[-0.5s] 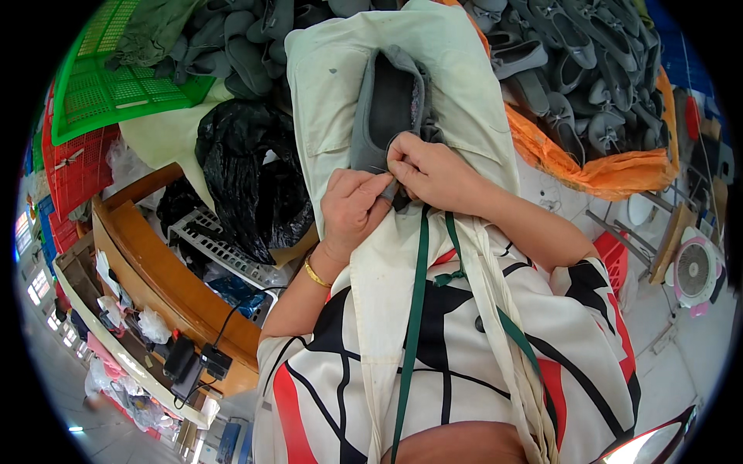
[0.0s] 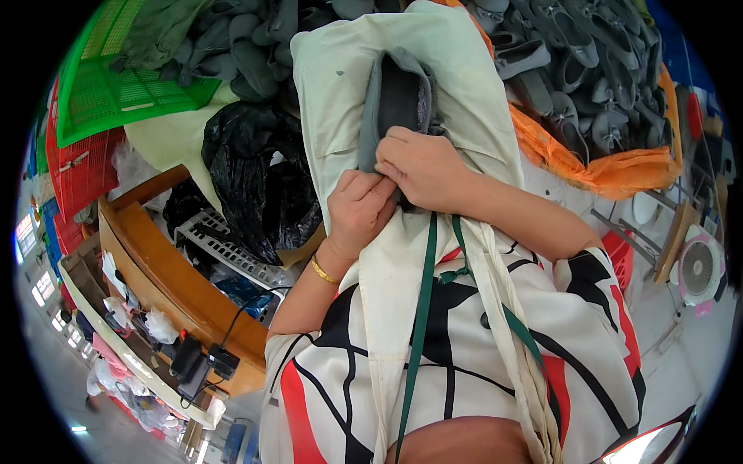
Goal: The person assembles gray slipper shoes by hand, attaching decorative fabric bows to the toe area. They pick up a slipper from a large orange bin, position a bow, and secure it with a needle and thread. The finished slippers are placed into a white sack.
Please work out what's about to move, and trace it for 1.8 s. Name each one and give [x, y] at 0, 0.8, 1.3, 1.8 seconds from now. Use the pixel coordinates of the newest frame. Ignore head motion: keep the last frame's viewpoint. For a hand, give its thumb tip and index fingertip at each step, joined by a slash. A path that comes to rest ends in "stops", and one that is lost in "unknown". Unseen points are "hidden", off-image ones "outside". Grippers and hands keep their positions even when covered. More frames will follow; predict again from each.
gray fabric bow: [396, 194] [400, 179] stops
sewing needle with thread: hidden hidden [390, 133] [397, 102]
left hand: [391, 198]/[400, 183] [389, 187]/[394, 172] [387, 185]/[391, 172] [392, 180]/[386, 168]
right hand: [383, 165]/[390, 161] [463, 88]/[457, 90] [411, 156]/[415, 152] [396, 117]/[412, 121]

